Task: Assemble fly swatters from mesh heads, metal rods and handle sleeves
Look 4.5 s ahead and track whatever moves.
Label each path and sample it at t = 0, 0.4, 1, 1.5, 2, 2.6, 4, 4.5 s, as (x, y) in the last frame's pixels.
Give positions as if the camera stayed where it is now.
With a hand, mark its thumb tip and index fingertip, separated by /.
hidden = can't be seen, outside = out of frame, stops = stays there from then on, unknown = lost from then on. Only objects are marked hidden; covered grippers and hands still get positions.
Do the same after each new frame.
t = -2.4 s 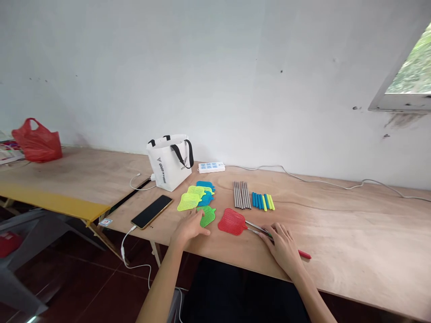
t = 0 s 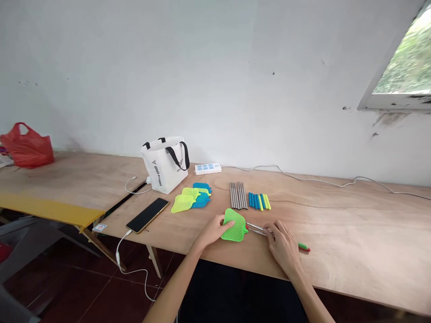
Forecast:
green mesh swatter head: (234, 225) (231, 217) (230, 208) (230, 208) (229, 209) (230, 209) (230, 212) (232, 214)
metal rod with green handle: (272, 233) (276, 226) (272, 229) (274, 230) (305, 237) (291, 224) (274, 238) (276, 240)
left hand: (236, 221)/(236, 225) (232, 214)/(231, 217) (231, 211)/(227, 212) (230, 211)/(228, 212) (230, 210)/(228, 212) (231, 212)/(228, 211) (230, 211)/(230, 211) (232, 216)/(231, 219)
right hand: (268, 229)/(264, 231) (275, 225)/(272, 224) (268, 230)/(265, 226) (275, 235)/(261, 220) (301, 238)/(295, 228) (289, 231)/(284, 223) (261, 232)/(255, 228) (265, 233)/(256, 229)

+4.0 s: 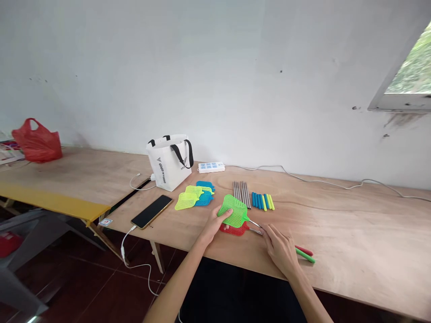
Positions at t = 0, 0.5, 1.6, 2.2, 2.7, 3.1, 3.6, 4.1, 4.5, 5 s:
green mesh swatter head: (234, 211) (235, 213) (232, 210) (230, 210) (230, 210) (229, 210) (227, 207) (224, 209) (220, 207) (220, 210)
metal rod with green handle: (277, 239) (280, 240) (273, 236) (271, 227) (271, 227) (268, 225) (266, 221) (264, 221) (260, 218) (261, 220)
red fly swatter: (259, 233) (259, 233) (259, 233) (259, 233) (260, 233) (257, 228) (255, 225) (250, 228) stops
left hand: (234, 210)/(233, 210) (235, 215)/(234, 218) (232, 210)/(231, 210) (244, 225)/(246, 224) (256, 240)/(259, 236) (255, 240)/(256, 230) (251, 235)/(251, 223) (243, 228)/(245, 228) (240, 225)/(242, 218) (242, 223)/(240, 228)
right hand: (264, 232)/(258, 227) (268, 234)/(258, 229) (263, 231)/(259, 227) (281, 238)/(263, 220) (267, 232)/(260, 223) (272, 235)/(257, 224) (271, 233)/(261, 222) (269, 233)/(258, 223) (268, 231)/(263, 222) (261, 233)/(260, 237)

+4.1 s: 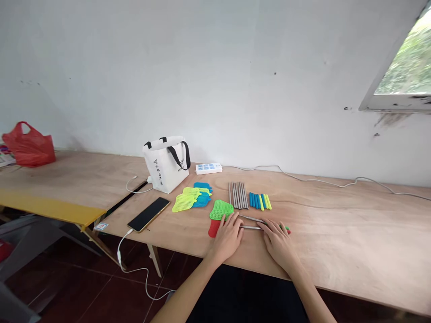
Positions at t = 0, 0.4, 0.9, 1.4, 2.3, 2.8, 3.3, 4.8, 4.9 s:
green mesh swatter head: (222, 210) (218, 208) (218, 211) (218, 211) (216, 217) (214, 201) (217, 205) (156, 195) (151, 199)
metal rod with green handle: (262, 221) (258, 219) (258, 220) (258, 220) (258, 228) (256, 225) (255, 230) (235, 220) (232, 220)
left hand: (241, 228)/(243, 228) (238, 225)/(240, 219) (240, 224)/(238, 228) (243, 230)/(239, 237) (243, 230)/(239, 236) (238, 215)/(243, 223) (240, 216)/(247, 224) (183, 195)/(194, 208) (185, 199)/(196, 212)
right hand: (266, 233)/(256, 223) (266, 230)/(260, 222) (259, 233)/(258, 237) (257, 234)/(258, 240) (264, 229)/(261, 228) (263, 230)/(256, 226) (259, 233)/(254, 236) (273, 231)/(271, 237) (270, 231)/(268, 237)

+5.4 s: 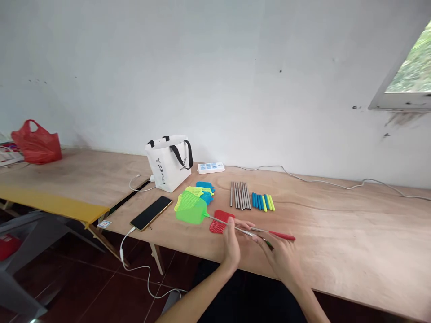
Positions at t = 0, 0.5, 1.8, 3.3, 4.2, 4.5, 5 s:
green mesh swatter head: (191, 209) (208, 207) (172, 189) (160, 190) (157, 191) (194, 200) (217, 210)
metal rod with green handle: (241, 231) (249, 230) (246, 218) (247, 217) (247, 218) (252, 226) (253, 233)
left hand: (231, 216)/(247, 228) (240, 217)/(248, 220) (199, 195)/(205, 205) (187, 191)/(191, 202) (186, 193)/(197, 201) (223, 207)/(234, 217) (245, 219)/(256, 232)
right hand: (257, 237)/(256, 241) (256, 234)/(252, 236) (283, 232)/(279, 237) (296, 233)/(294, 237) (293, 233)/(290, 236) (272, 233)/(270, 239) (256, 235)/(253, 239)

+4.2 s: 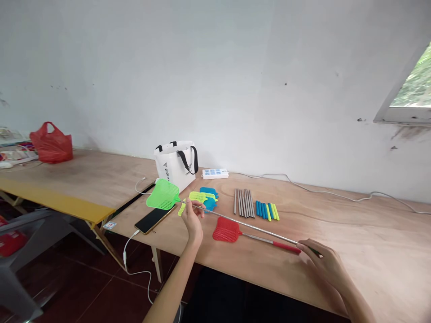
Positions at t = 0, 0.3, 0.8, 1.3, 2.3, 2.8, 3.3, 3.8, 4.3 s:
green mesh swatter head: (163, 195) (198, 205) (221, 216) (221, 216) (220, 216) (219, 218) (220, 218) (217, 218) (204, 209)
metal rod with green handle: (251, 226) (256, 234) (256, 241) (256, 241) (254, 241) (254, 243) (255, 243) (253, 243) (248, 237)
left hand: (191, 198)/(201, 206) (227, 213)/(237, 224) (249, 227)/(259, 240) (252, 229)/(258, 241) (245, 225)/(254, 239) (244, 226)/(248, 230) (244, 225)/(248, 233) (239, 226)/(245, 239) (222, 212)/(228, 224)
right hand: (297, 244)/(294, 247) (276, 243)/(274, 249) (260, 244)/(256, 248) (259, 245)/(257, 249) (258, 245)/(257, 250) (257, 246)/(254, 247) (258, 245)/(254, 246) (257, 245)/(255, 251) (259, 245)/(260, 252)

